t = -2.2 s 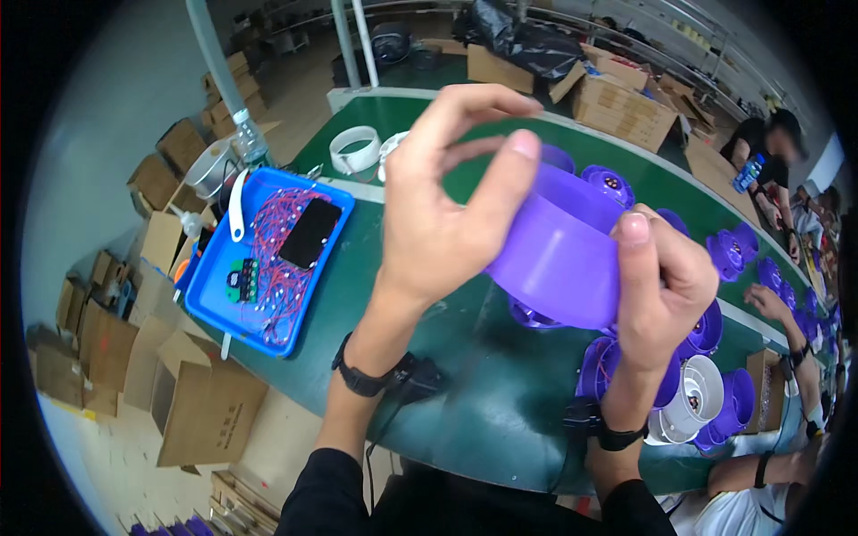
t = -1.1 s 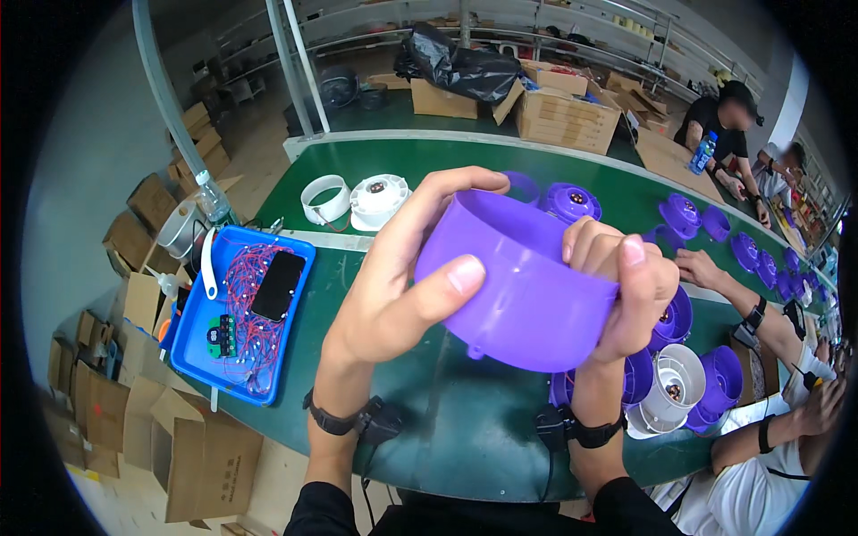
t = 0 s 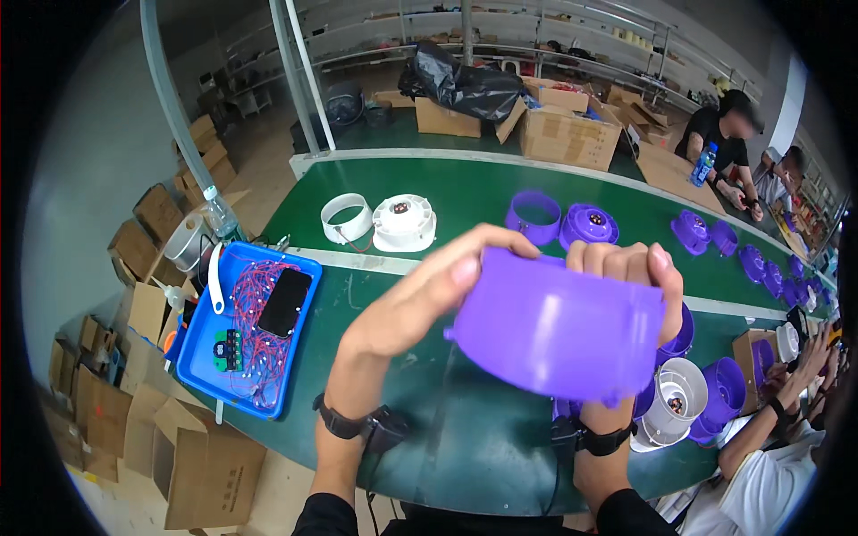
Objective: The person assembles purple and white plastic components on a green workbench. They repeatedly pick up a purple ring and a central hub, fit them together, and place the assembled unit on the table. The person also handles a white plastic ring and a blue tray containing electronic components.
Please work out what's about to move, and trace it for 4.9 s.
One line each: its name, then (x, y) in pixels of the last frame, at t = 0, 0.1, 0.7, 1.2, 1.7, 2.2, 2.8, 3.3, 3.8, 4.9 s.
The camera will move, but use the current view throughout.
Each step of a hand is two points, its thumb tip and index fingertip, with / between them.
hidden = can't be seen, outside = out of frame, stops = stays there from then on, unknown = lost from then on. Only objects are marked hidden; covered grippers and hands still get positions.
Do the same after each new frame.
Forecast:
purple plastic ring with wire: (558, 326) (559, 347) (489, 227) (507, 235) (524, 243) (536, 257) (549, 239) (471, 268) (475, 291) (523, 250)
left hand: (478, 243)/(519, 249) (481, 316)/(540, 263) (497, 257)/(444, 193) (489, 241)/(466, 192) (462, 223)/(448, 186) (463, 238)/(437, 179) (503, 296)/(468, 185) (414, 234)/(418, 191) (408, 210)/(409, 203) (415, 243)/(407, 194)
right hand: (652, 249)/(629, 315) (652, 250)/(623, 320) (523, 258)/(551, 177) (539, 231)/(550, 188) (604, 204)/(569, 197) (633, 197)/(572, 189) (634, 207)/(588, 192) (565, 253)/(531, 188) (529, 251)/(508, 225) (616, 270)/(611, 184)

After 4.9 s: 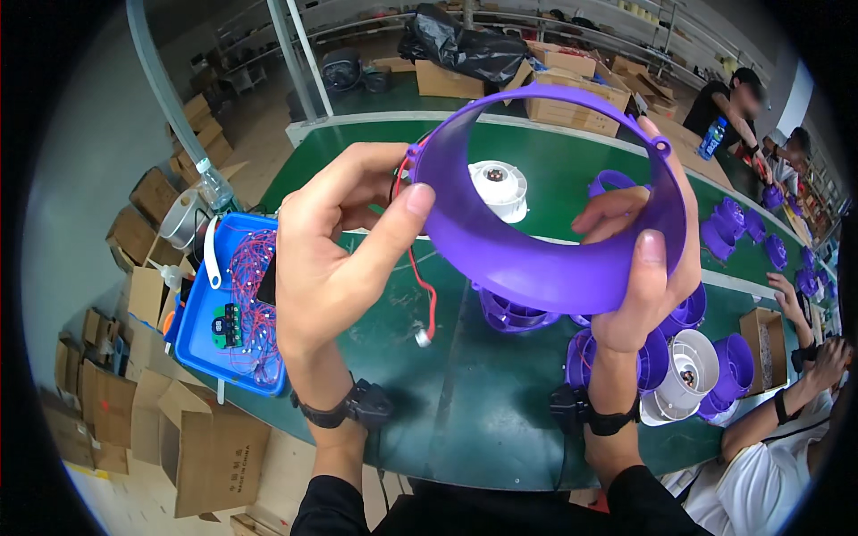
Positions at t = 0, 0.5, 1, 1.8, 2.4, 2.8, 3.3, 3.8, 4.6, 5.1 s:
purple plastic ring with wire: (547, 201) (583, 178) (503, 115) (472, 224) (478, 259) (486, 272) (518, 199) (516, 188) (474, 236) (395, 136)
left hand: (425, 193)/(415, 142) (527, 298)/(501, 186) (492, 230)/(429, 147) (401, 170)/(418, 156) (414, 172)/(440, 198) (443, 218)/(452, 193) (455, 250)/(475, 156) (532, 231)/(473, 113) (336, 165)/(452, 131) (392, 171)/(361, 157)
right hand: (647, 227)/(637, 138) (695, 225)/(630, 170) (518, 194)/(542, 154) (585, 168)/(567, 179) (565, 183)/(560, 190) (568, 178)/(558, 174) (563, 201)/(578, 128) (539, 221)/(581, 137) (585, 255)/(557, 125) (569, 193)/(573, 133)

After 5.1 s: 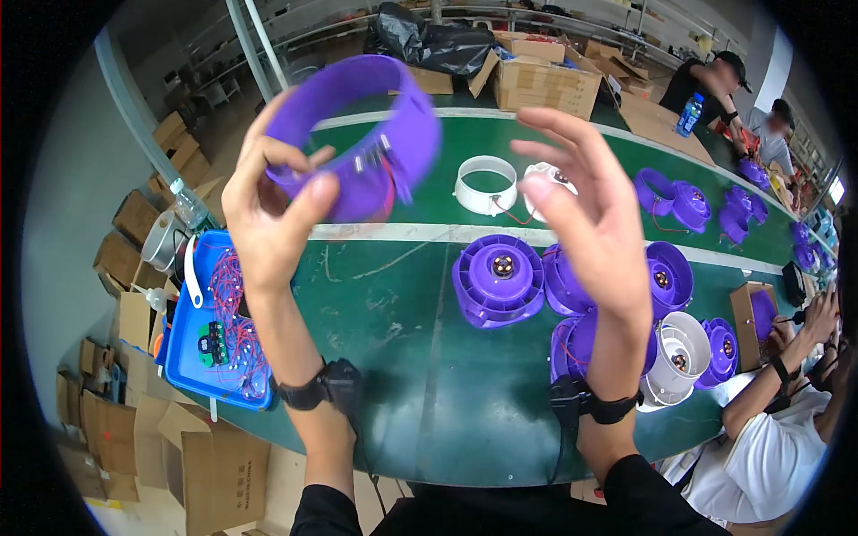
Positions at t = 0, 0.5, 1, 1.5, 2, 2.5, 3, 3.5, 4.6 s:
purple plastic ring with wire: (354, 139) (350, 198) (325, 184) stops
purple motor hub: (499, 280) (499, 280) (499, 280) (424, 215) (366, 187) (454, 198) stops
purple plastic ring with wire: (614, 347) (614, 347) (614, 347) (614, 347) (614, 347) (614, 347) (606, 346) (521, 309) (533, 331)
left hand: (341, 179)/(314, 166) (355, 206)/(334, 206) (449, 230)/(455, 217) (405, 212)/(398, 195) (374, 197)/(350, 190) (562, 337)/(587, 317) (565, 386)/(594, 361) (493, 379)/(517, 359) (432, 328)/(440, 308)
right hand: (523, 183)/(528, 118) (507, 201)/(493, 176) (512, 197)/(499, 175) (528, 192)/(513, 176) (530, 192)/(515, 174) (447, 409)/(456, 386) (436, 439)/(455, 406) (465, 415)/(474, 390) (523, 350)/(529, 335)

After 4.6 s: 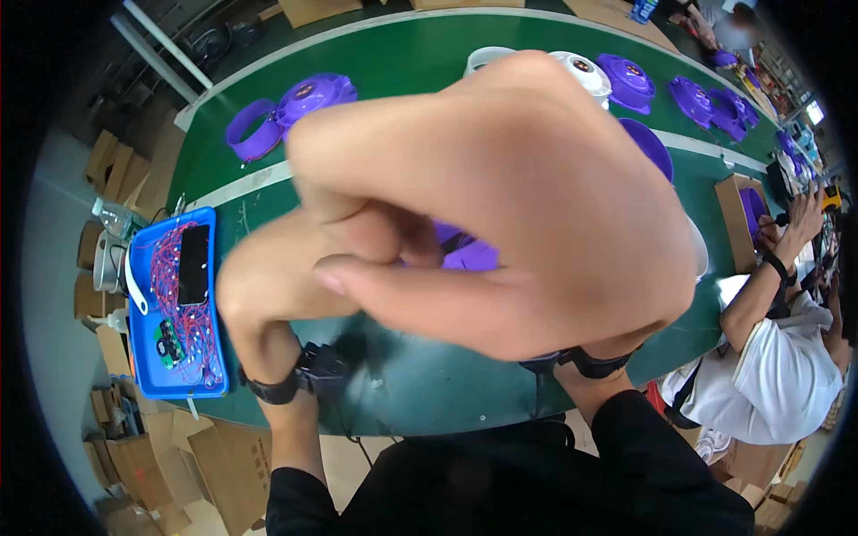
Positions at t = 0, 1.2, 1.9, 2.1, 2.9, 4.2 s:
purple plastic ring with wire: (465, 247) (596, 21) (579, 39) (568, 32) (417, 81) hidden
purple motor hub: hidden (507, 282) (472, 252) (434, 236) (333, 264) (333, 264)
left hand: (330, 272)/(330, 245) (480, 243)/(476, 217) (440, 211)/(433, 200) (383, 200)/(393, 190) (266, 90)/(255, 30) (425, 192)/outside

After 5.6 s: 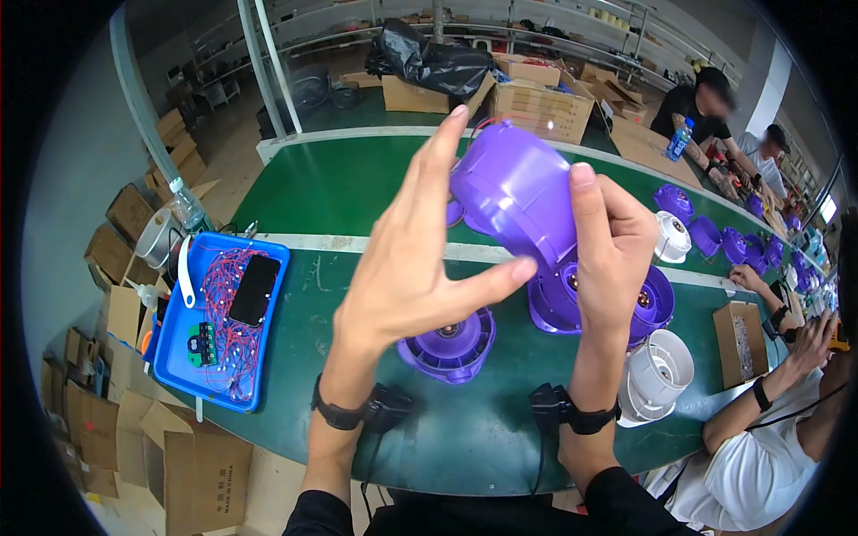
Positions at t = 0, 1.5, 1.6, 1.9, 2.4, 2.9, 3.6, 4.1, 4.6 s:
purple plastic ring with wire: (452, 210) (452, 210) (452, 210) (452, 210) (452, 210) (452, 210) (452, 210) (452, 210) (532, 168)
purple plastic ring with wire: (516, 194) (333, 200) (330, 198) (318, 191) stops
purple motor hub: (446, 339) (446, 339) (446, 339) (446, 339) (443, 336) (437, 254) (439, 229) (359, 195) (390, 198)
left hand: (527, 260)/(457, 112) (326, 210)/(305, 209) (326, 210)/(299, 207) (416, 269)/(424, 261) (429, 299)/(432, 286) (399, 223)/(405, 202) (433, 243)/(422, 235) (366, 206)/(358, 200) (512, 207)/(524, 181)
right hand: (571, 171)/(564, 220) (517, 195)/(498, 201) (521, 194)/(502, 199) (540, 190)/(520, 196) (544, 190)/(521, 193) (549, 192)/(527, 191) (545, 193)/(526, 193) (615, 182)/(596, 175) (666, 189)/(644, 180)

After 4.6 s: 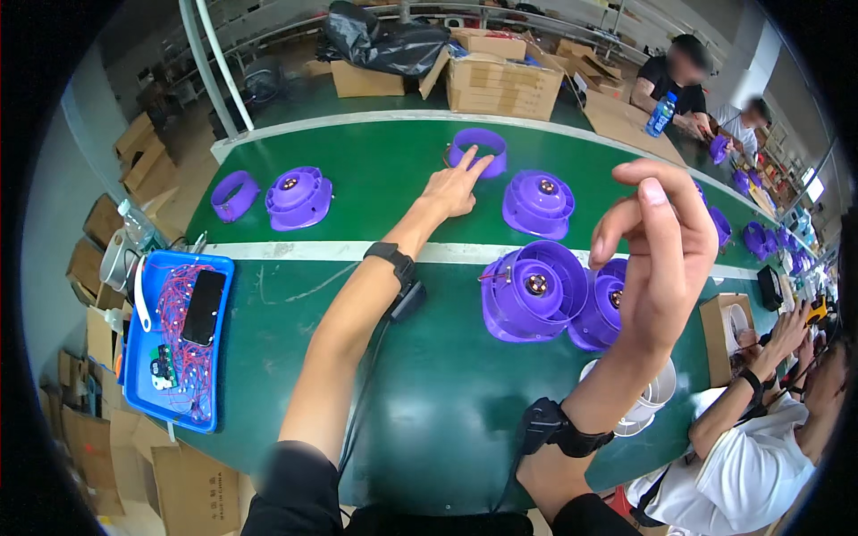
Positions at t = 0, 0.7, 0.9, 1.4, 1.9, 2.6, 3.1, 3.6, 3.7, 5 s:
purple plastic ring with wire: (479, 153) (489, 200) stops
purple plastic ring with wire: (539, 284) (539, 284) (539, 284) (544, 282) (444, 300) (433, 179) (423, 228) (416, 235) (406, 234) (391, 253)
purple motor hub: (528, 301) (528, 301) (528, 301) (531, 314) (382, 374) stops
left hand: (469, 195)/(482, 165) (425, 239)/(428, 215) (382, 255)/(387, 245) (526, 329)/(543, 302) (424, 339)/(418, 318) (409, 296)/(410, 228) (404, 246)/(359, 115) (359, 234)/(374, 134) (355, 279)/(356, 116) (310, 150)/(356, 131)
right hand: (644, 183)/(613, 169) (675, 187)/(638, 160) (671, 184)/(632, 156) (651, 196)/(601, 166) (608, 234)/(585, 176) (530, 139)/(460, 175) (464, 191)/(404, 216) (459, 305)/(422, 274) (448, 309)/(435, 278) (438, 242)/(436, 258)

